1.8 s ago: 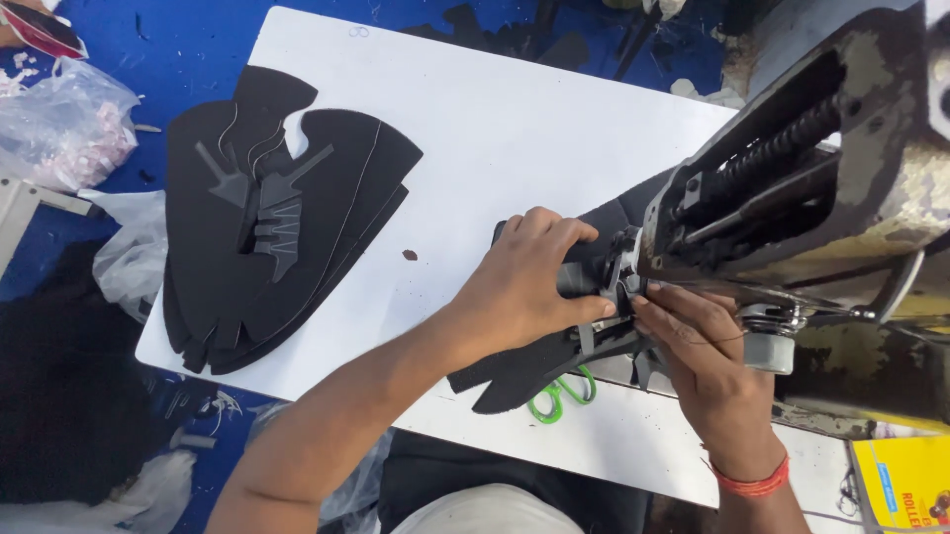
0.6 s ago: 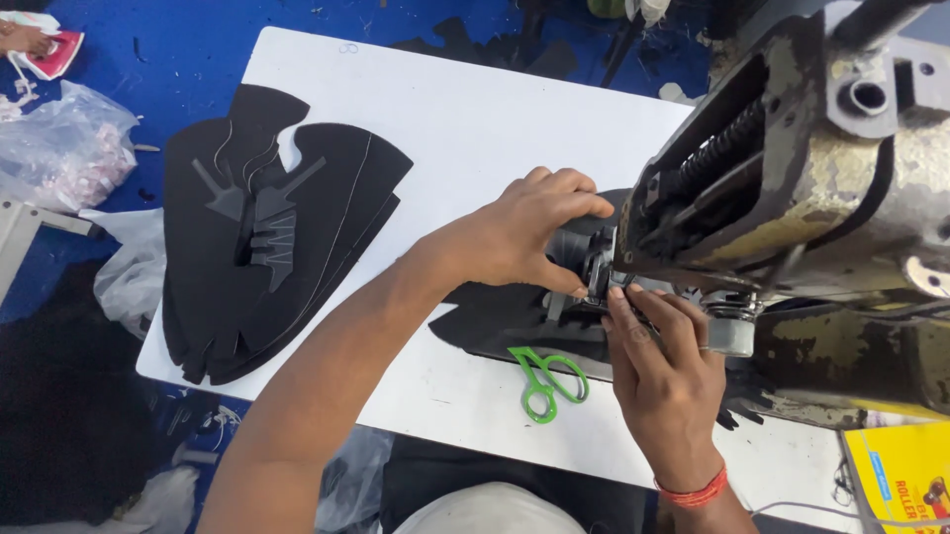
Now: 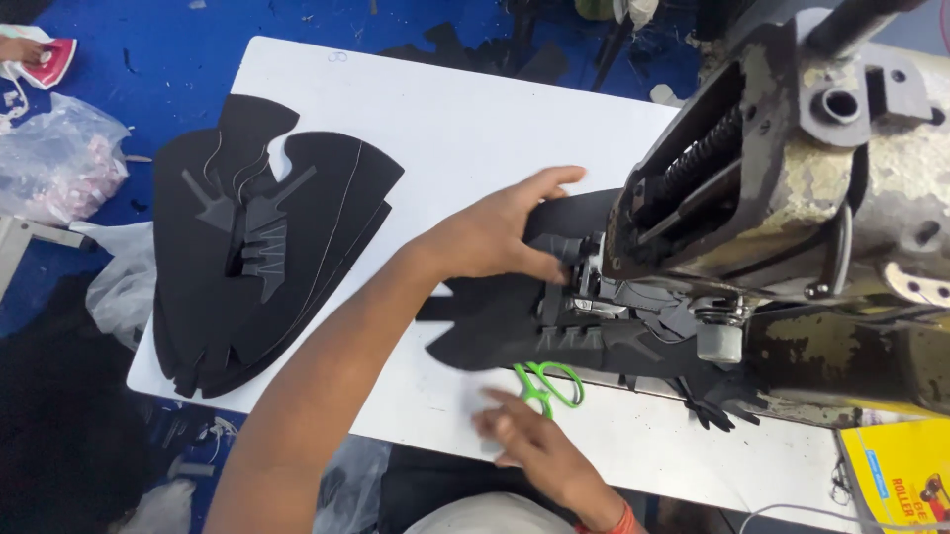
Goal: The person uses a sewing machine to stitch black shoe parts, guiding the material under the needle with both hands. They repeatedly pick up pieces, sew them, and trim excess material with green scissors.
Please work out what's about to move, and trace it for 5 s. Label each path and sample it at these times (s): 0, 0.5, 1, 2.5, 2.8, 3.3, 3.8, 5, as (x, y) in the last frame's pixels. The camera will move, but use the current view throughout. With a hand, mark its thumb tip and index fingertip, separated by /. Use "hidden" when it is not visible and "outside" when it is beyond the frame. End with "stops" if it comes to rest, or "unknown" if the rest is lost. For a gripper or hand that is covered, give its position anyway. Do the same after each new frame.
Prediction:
black shoe upper with grey trim: (564, 294) (563, 288) (562, 287) (537, 296) (544, 287) (579, 277) (577, 283) (566, 287)
left hand: (563, 285)/(585, 184) (562, 319)/(558, 298) (563, 315)/(568, 292) (585, 327)/(592, 331) (586, 315)/(588, 313) (577, 263)/(573, 233) (598, 248)/(556, 214) (565, 303)/(568, 246)
right hand: (502, 423)/(484, 395) (685, 356)/(686, 315) (652, 335)/(606, 287) (694, 315)/(706, 316) (696, 320)/(706, 323) (557, 444)/(559, 415) unknown

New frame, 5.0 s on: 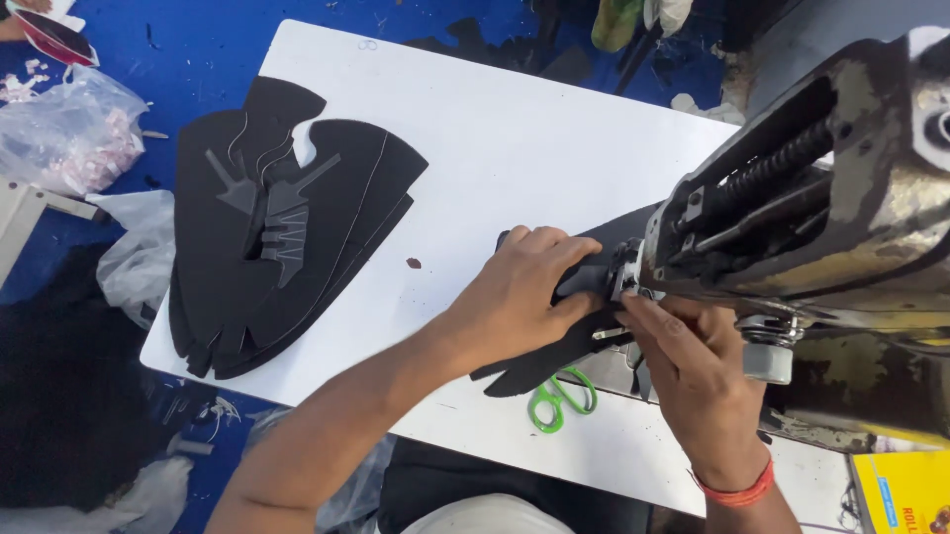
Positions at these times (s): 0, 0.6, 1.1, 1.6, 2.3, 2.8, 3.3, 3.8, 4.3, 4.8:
left hand: (583, 305)/(590, 247) (584, 303)/(590, 249) (563, 289)/(593, 246) (601, 315)/(593, 250) (600, 312)/(592, 248) (600, 317)/(593, 247) (600, 302)/(608, 231) (595, 309)/(607, 222) (595, 296)/(632, 212) (588, 304)/(589, 274)
right hand: (623, 326)/(629, 294) (616, 339)/(614, 311) (621, 324)/(622, 314) (622, 332)/(608, 315) (638, 332)/(645, 302) (636, 330)/(642, 300) (639, 326)/(648, 301) (647, 311)/(648, 285) (611, 365)/(613, 350) (681, 357)/(701, 344)

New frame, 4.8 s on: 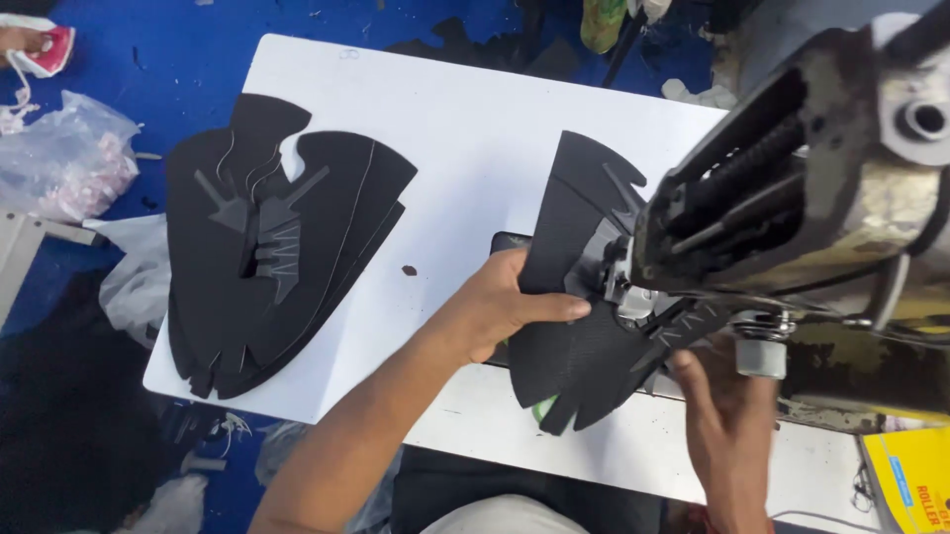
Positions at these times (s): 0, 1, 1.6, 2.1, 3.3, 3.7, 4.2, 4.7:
black shoe upper with grey trim: (591, 282) (588, 282) (590, 281) (590, 276) (558, 252) (615, 263) (624, 279) (631, 287)
left hand: (582, 312)/(582, 281) (590, 320)/(591, 300) (598, 324)/(587, 312) (594, 315)/(586, 296) (600, 309)/(586, 284) (601, 282)/(602, 225) (618, 321)/(625, 245) (612, 318)/(627, 237)
right hand: (681, 360)/(701, 345) (692, 349)/(667, 303) (704, 360)/(725, 339) (659, 389)/(693, 340) (709, 335)/(715, 321) (641, 404)/(654, 376) (677, 388)/(691, 354) (668, 386)/(687, 351)

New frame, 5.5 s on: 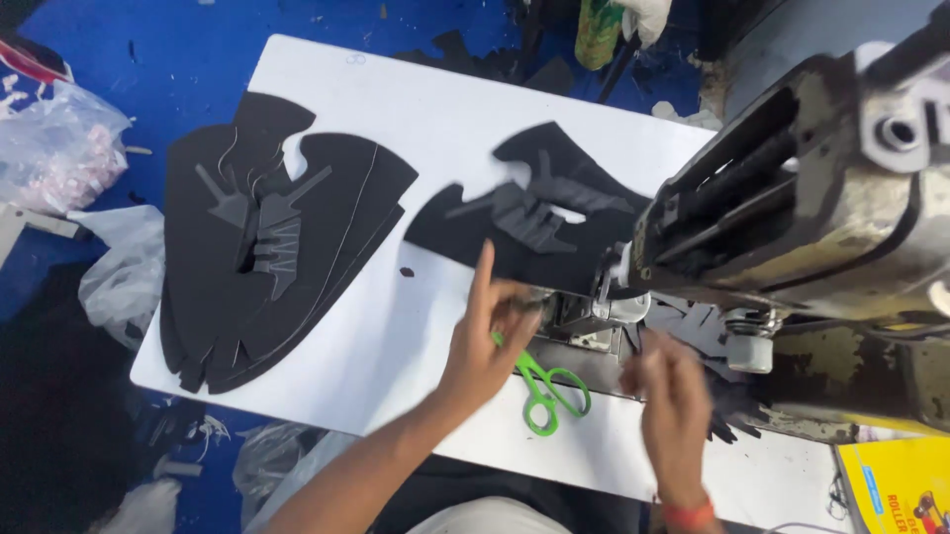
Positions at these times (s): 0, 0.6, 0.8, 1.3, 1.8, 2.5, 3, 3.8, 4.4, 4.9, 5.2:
black shoe upper with grey trim: (264, 246) (264, 246) (264, 246) (264, 246) (264, 246) (264, 246) (265, 245) (546, 434) (635, 454) (605, 428) (605, 433)
grey pronged overlay piece: hidden hidden hidden hidden (576, 436) (587, 431) (581, 433) (640, 484) (683, 521) (586, 462) (583, 454)
left hand: (538, 322)/(499, 255) (539, 440)/(536, 429) (539, 441)/(536, 431) (541, 451)/(540, 439) (543, 456)/(541, 446) (378, 322)/(371, 311) (254, 267)/(162, 254) (457, 487)/(443, 452) (617, 445)/(637, 382) (590, 444)/(575, 435) (569, 432)/(542, 430)
right hand: (653, 362)/(642, 344) (739, 316)/(747, 309) (756, 270)/(751, 264) (760, 378)/(768, 369) (597, 432)/(600, 414) (614, 438)/(615, 412) (606, 436)/(602, 415) (615, 530)/(620, 505) (737, 502)/(740, 486) (622, 473)/(631, 440) (689, 446)/(685, 418)

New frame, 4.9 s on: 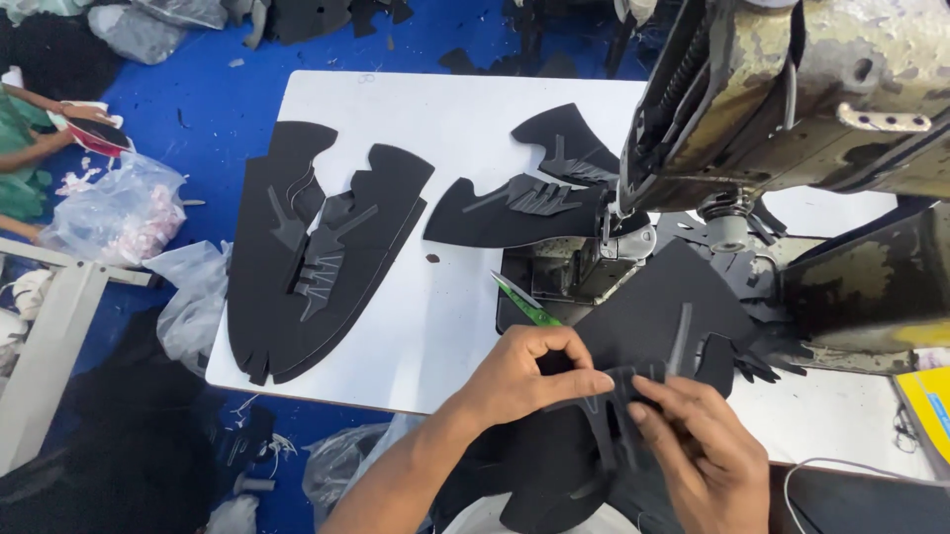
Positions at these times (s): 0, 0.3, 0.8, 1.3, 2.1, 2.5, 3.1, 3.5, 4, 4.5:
grey pronged overlay piece: (606, 408) (601, 400) (595, 406) (596, 398) (590, 399) (592, 390) stops
left hand: (602, 385)/(591, 383) (583, 380)/(559, 384) (584, 388)/(554, 390) (588, 383)/(552, 387) (577, 378)/(549, 382) (580, 374)/(549, 376) (589, 362)/(557, 367) stops
right hand: (645, 416)/(648, 383) (711, 383)/(705, 359) (686, 383)/(667, 357) (685, 389)/(669, 364) (705, 374)/(706, 346) (677, 402)/(676, 388) (675, 397)/(670, 373) (672, 387)/(667, 349) stops

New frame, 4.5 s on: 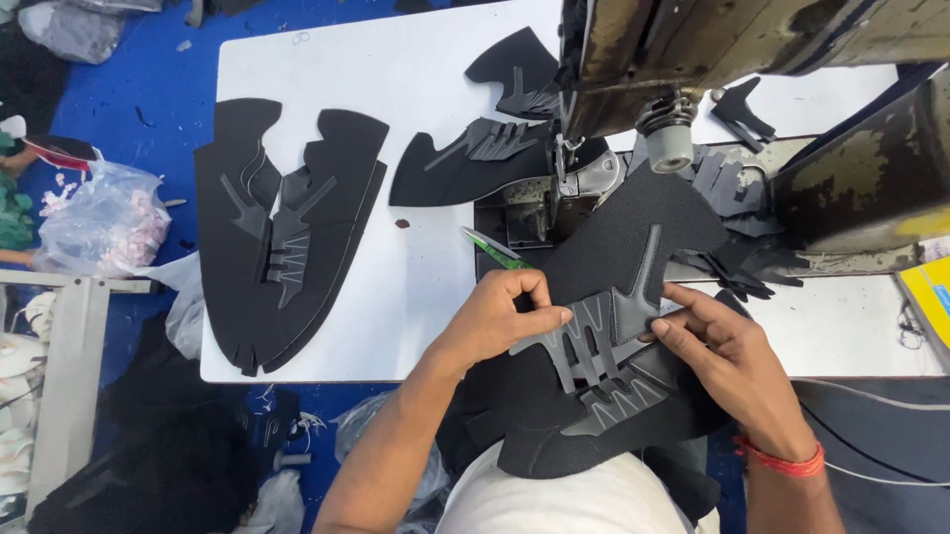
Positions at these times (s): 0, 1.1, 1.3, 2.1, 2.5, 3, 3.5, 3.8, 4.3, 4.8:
black shoe upper with grey trim: (612, 335) (613, 335) (613, 334) (617, 324) (616, 326) (611, 326) (582, 284) (547, 265) (536, 226) (530, 209)
grey pronged overlay piece: (576, 335) (580, 338) (580, 337) (579, 339) (572, 341) (564, 346) (530, 322) (508, 288) (508, 240) (514, 208)
left hand: (570, 316)/(537, 324) (568, 321)/(539, 328) (568, 319)/(539, 328) (575, 321)/(548, 290) (586, 317)/(573, 266) (584, 324)/(587, 267) (556, 285)/(559, 267) (533, 252)/(535, 239) (529, 204)/(544, 191) (529, 169)/(540, 156)
right hand: (662, 328)/(657, 289) (667, 328)/(671, 277) (668, 329)/(655, 294) (620, 351)/(631, 321) (622, 355)/(636, 324) (617, 360)/(633, 328) (586, 340)/(591, 307) (558, 310)/(569, 275) (557, 258)/(564, 225) (569, 202)/(578, 182)

